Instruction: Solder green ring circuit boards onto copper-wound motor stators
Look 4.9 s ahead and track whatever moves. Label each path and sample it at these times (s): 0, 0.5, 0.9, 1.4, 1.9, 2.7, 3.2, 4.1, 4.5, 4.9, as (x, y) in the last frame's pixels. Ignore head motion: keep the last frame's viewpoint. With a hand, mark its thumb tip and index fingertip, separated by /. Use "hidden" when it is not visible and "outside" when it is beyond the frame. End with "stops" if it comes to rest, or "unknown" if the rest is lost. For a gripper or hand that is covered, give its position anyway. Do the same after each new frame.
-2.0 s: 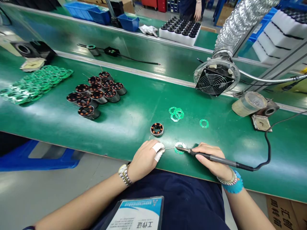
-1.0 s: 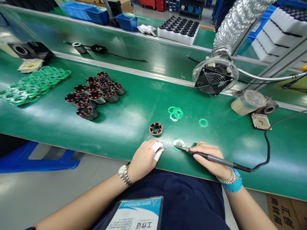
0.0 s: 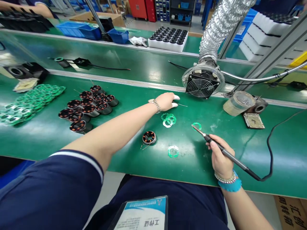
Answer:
soldering iron: (224, 151) (216, 152) (216, 156) (205, 158) (203, 158) (205, 158) (203, 158) (199, 159) (196, 155) (193, 156)
copper-wound motor stator: (149, 138) (149, 138) (154, 154) (155, 154) (156, 153) (156, 153) (156, 154) (163, 151) (163, 152) (164, 154)
green ring circuit board: (173, 151) (173, 151) (173, 151) (173, 151) (173, 151) (173, 151) (173, 151) (182, 150) (181, 149) (178, 146)
left hand: (175, 105)/(177, 100) (150, 150)/(149, 132) (155, 159)/(160, 146) (156, 159)/(163, 146) (158, 159)/(163, 147) (157, 159)/(164, 147) (157, 159)/(163, 147) (167, 159)/(167, 146) (169, 161)/(166, 146) (168, 163)/(168, 148)
right hand: (212, 143)/(210, 136) (205, 147)/(203, 141) (200, 151)/(198, 146) (188, 156)/(184, 154) stops

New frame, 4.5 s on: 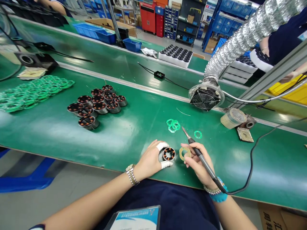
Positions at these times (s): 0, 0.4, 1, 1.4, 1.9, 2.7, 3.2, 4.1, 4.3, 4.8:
soldering iron: (201, 158) (198, 159) (185, 157) (183, 158) (184, 159) (195, 157) (191, 165) (182, 166) (180, 170) (202, 175)
copper-wound motor stator: (168, 155) (169, 157) (164, 158) (165, 158) (169, 159) (172, 158) (170, 161) (167, 161) (168, 160) (170, 161)
green ring circuit board: (185, 153) (182, 150) (171, 157) (171, 157) (171, 159) (170, 158) (171, 160) stops
left hand: (173, 164)/(171, 149) (172, 166)/(173, 151) (169, 164)/(167, 151) (169, 165)/(166, 153) (167, 163)/(171, 160) (169, 165)/(173, 160) (162, 165)/(166, 162) (169, 162)/(166, 161) (168, 160)/(166, 160) (167, 159)/(165, 160)
right hand: (187, 158)/(190, 147) (181, 153)/(185, 143) (167, 167)/(169, 146) (168, 166)/(169, 149) (170, 168)/(169, 150) (179, 155)/(181, 145) (176, 162)/(176, 151) (173, 159)/(167, 155) (172, 160)/(166, 156) (188, 170)/(182, 162)

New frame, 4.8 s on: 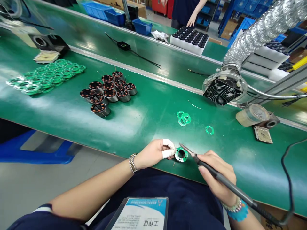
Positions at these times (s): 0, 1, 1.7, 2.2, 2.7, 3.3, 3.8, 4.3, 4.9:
soldering iron: (218, 176) (214, 168) (198, 170) (195, 171) (192, 170) (219, 184) (219, 182) (201, 169) (196, 175)
left hand: (177, 153)/(175, 154) (177, 153)/(174, 153) (178, 163)/(177, 163) (178, 162)/(176, 160) (178, 158)/(175, 158) (176, 159)/(173, 158) (176, 159)/(173, 158) (175, 155)/(174, 155) (180, 163)/(177, 162)
right hand: (200, 167)/(196, 159) (198, 161)/(193, 154) (183, 163)/(185, 149) (182, 158)/(177, 155) (184, 158)/(180, 151) (201, 175)/(194, 170) (203, 174)/(197, 168) (184, 164)/(185, 152) (185, 164)/(182, 161)

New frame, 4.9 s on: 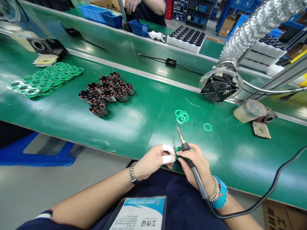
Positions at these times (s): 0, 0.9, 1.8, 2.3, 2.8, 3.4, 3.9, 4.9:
soldering iron: (194, 170) (217, 186) (203, 167) (196, 163) (195, 161) (194, 162) (194, 161) (194, 158)
left hand: (178, 159)/(175, 158) (175, 157)/(173, 157) (175, 157)/(173, 157) (174, 153)/(173, 153) (170, 152)/(172, 153) (171, 152)/(171, 153) (170, 150)/(172, 150) (167, 148)/(174, 145)
right hand: (183, 160)/(179, 157) (199, 177)/(193, 171) (188, 163)/(190, 152) (181, 159)/(184, 148) (181, 156)/(183, 146) stops

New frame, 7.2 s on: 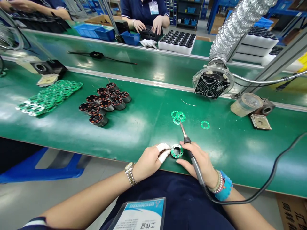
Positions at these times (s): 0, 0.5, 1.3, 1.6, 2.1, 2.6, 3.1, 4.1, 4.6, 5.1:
soldering iron: (195, 162) (193, 162) (192, 162) (191, 162) (200, 159) (212, 136) (213, 134) (192, 152) (193, 158) (191, 157)
copper-wound motor stator: (177, 152) (177, 150) (178, 150) (177, 150) (178, 150) (174, 89) (175, 64) (138, 73) stops
green ring circuit board: (177, 151) (177, 149) (178, 149) (177, 149) (178, 148) (174, 87) (175, 61) (138, 70) stops
copper-wound motor stator: (125, 97) (125, 97) (125, 97) (125, 97) (125, 97) (125, 97) (125, 97) (132, 100) (167, 147) (168, 147)
green ring circuit board: (205, 125) (205, 125) (205, 125) (205, 125) (205, 125) (206, 124) (206, 124) (183, 145) (182, 147) (180, 147)
left hand: (169, 152)/(171, 153) (168, 151)/(170, 150) (169, 149)/(170, 149) (172, 147)/(169, 150) (173, 161)/(176, 143) (171, 110)/(169, 102) (174, 82)/(168, 75) (136, 105)/(136, 102) (167, 162)/(169, 137) (169, 156)/(171, 141)
right hand: (180, 160)/(181, 147) (180, 158)/(179, 148) (180, 158)/(179, 149) (179, 157)/(178, 149) (185, 153)/(186, 144) (206, 133)/(205, 127) (205, 130)/(203, 124) (186, 150)/(181, 144) (183, 155)/(180, 149) (182, 151)/(176, 151)

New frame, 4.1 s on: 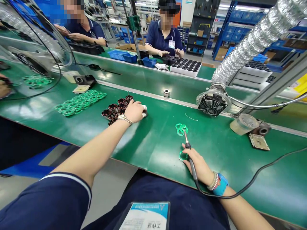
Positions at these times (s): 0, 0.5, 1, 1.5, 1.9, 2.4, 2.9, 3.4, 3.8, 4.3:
soldering iron: (191, 163) (191, 167) (190, 166) (190, 165) (214, 169) (211, 168) (211, 167) (212, 166) (257, 157) (295, 162)
copper-wound motor stator: (143, 111) (169, 155) (170, 155) (169, 160) (168, 156) stops
left hand: (147, 116)/(147, 113) (168, 170)/(172, 146) (170, 164)/(173, 150) (169, 165)/(175, 154) (170, 162)/(174, 151) stops
right hand: (186, 161)/(182, 154) (183, 164)/(181, 158) (183, 160)/(178, 159) (184, 161)/(180, 157) (199, 163)/(196, 158) (195, 163)/(192, 160) (195, 163)/(191, 160) (197, 162)/(194, 159) (240, 143)/(241, 138) (280, 147)/(279, 144)

